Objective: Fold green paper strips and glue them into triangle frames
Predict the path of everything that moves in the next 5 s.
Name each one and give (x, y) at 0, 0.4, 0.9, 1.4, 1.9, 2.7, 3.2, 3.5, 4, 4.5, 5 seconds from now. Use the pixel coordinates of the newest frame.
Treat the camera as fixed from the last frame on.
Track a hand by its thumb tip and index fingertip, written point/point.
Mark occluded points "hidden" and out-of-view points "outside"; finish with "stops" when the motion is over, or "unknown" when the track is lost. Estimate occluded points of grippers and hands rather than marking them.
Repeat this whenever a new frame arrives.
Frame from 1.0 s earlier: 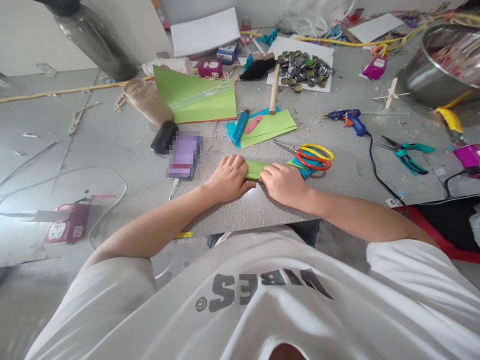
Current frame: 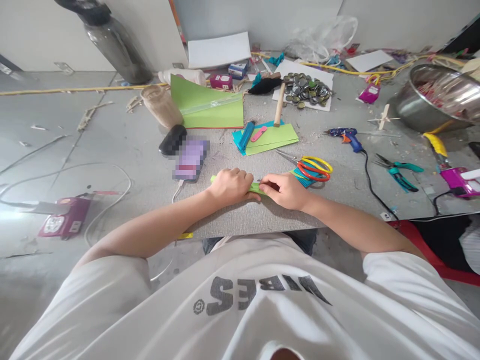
green paper strip: (252, 186) (252, 183) (250, 181) (248, 182) (248, 177) (247, 178) (254, 177) (252, 174) (247, 178) (248, 186) (245, 173)
left hand: (264, 196)/(243, 185) (256, 189)/(242, 184) (258, 182)/(251, 183) (251, 184)/(239, 181) (251, 180)/(241, 174) (249, 181)/(235, 178) (253, 180)/(249, 172) (251, 177)/(241, 175) (252, 177)/(248, 178) (256, 187)/(242, 188) (252, 172)/(237, 171)
right hand: (257, 187)/(260, 192) (254, 188)/(257, 193) (260, 178)/(267, 186) (248, 181)/(251, 184) (250, 179)/(251, 183) (248, 181)/(252, 181) (253, 173)/(256, 175) (249, 174)/(261, 169) (251, 184)/(249, 176) (258, 188)/(251, 182) (263, 169)/(261, 172)

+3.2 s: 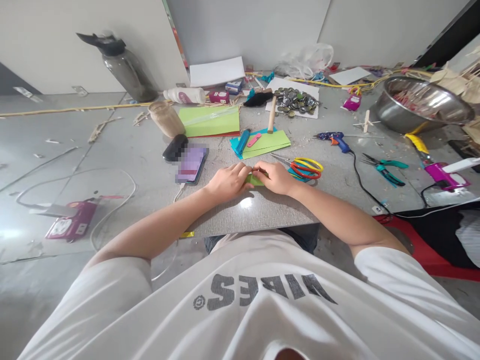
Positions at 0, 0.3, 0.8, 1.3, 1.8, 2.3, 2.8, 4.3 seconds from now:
green paper strip: (251, 178) (248, 175) (244, 178) (245, 186) (242, 173) (241, 184) (243, 187) (243, 178)
left hand: (250, 181)/(247, 174) (248, 179)/(239, 178) (248, 177)/(246, 179) (253, 188)/(240, 189) (249, 173)/(235, 174) (240, 187)/(234, 190) (245, 192)/(236, 194) (244, 171)/(237, 178)
right hand: (250, 173)/(253, 176) (246, 173)/(257, 169) (248, 182)/(246, 175) (255, 185)/(248, 181) (257, 167)/(257, 171) (249, 187)/(246, 188) (247, 187)/(251, 186) (245, 174)/(253, 189)

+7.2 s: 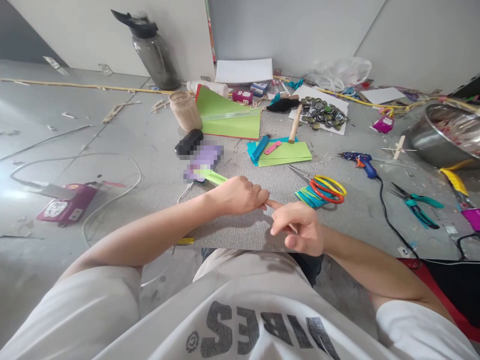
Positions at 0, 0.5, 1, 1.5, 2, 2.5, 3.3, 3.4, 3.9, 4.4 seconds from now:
green paper strip: (228, 184) (232, 186) (242, 193) (243, 198) (246, 198) (264, 193) (251, 213) (249, 212) (243, 197) (248, 202)
left hand: (268, 204)/(251, 199) (270, 205)/(254, 197) (271, 208)/(263, 200) (274, 211)/(249, 208) (270, 213)/(271, 198) (264, 198)/(255, 198) (278, 195)/(272, 200) (278, 198)/(270, 202) (262, 189)/(256, 190) (247, 189)/(248, 188)
right hand: (285, 245)/(274, 243) (276, 210)/(273, 216) (271, 211)/(269, 213) (260, 213)/(265, 219) (262, 212)/(257, 216) (262, 198)/(270, 191) (270, 191)/(275, 179) (272, 193)/(278, 178) (249, 207)/(245, 208) (260, 207)/(256, 212)

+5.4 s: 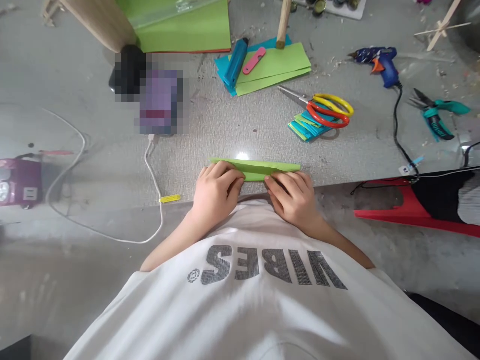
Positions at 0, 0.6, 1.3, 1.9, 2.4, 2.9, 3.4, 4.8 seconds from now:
green paper strip: (255, 171) (255, 170) (254, 167) (254, 168) (256, 167) (255, 170) (257, 180) (248, 180)
left hand: (236, 176)/(242, 180) (237, 174)/(243, 179) (231, 172)/(244, 176) (216, 180)/(235, 180) (250, 194)/(254, 172) (246, 197)/(250, 177) (239, 191)/(243, 191) (215, 188)/(234, 187)
right hand: (271, 190)/(259, 180) (263, 195)/(255, 179) (256, 201)/(254, 177) (263, 199)/(267, 172) (263, 195)/(270, 169) (263, 195)/(260, 177) (283, 188)/(273, 194) (270, 185)/(258, 189)

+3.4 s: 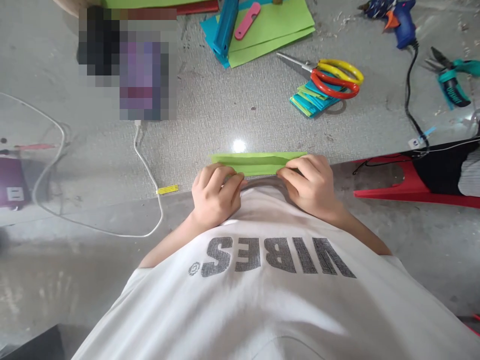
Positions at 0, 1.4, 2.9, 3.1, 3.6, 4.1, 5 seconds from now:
green paper strip: (258, 164) (248, 164) (254, 163) stops
left hand: (240, 177)/(244, 177) (214, 175)/(234, 173) (228, 175)/(229, 180) (224, 171)/(221, 178) (222, 173)/(233, 177) (231, 177)/(234, 183) (225, 170)/(231, 172)
right hand: (286, 170)/(275, 177) (272, 168)/(259, 173) (294, 164)/(289, 172) (294, 162)/(290, 168) (294, 167)/(285, 174) (285, 168)/(283, 171) (291, 160)/(287, 163)

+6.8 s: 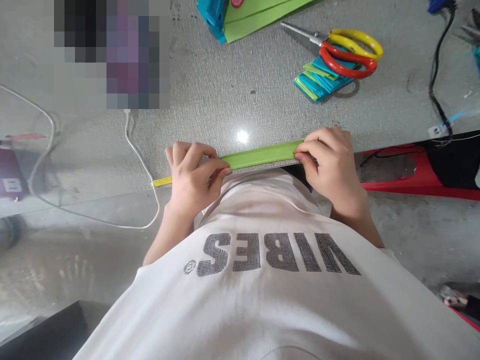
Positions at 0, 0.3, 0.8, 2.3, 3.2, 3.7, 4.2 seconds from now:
green paper strip: (258, 156) (260, 161) (259, 159) (261, 163) (265, 160) (259, 169) (213, 38)
left hand: (225, 164)/(226, 168) (230, 169)/(226, 175) (215, 162)/(219, 165) (223, 158)/(215, 172) (251, 167)/(260, 158) (239, 171)/(248, 176) unknown
right hand: (298, 151)/(294, 158) (299, 158)/(300, 165) (300, 150)/(299, 156) (306, 149)/(299, 156) (287, 162)/(284, 169) (284, 160)/(280, 170) unknown

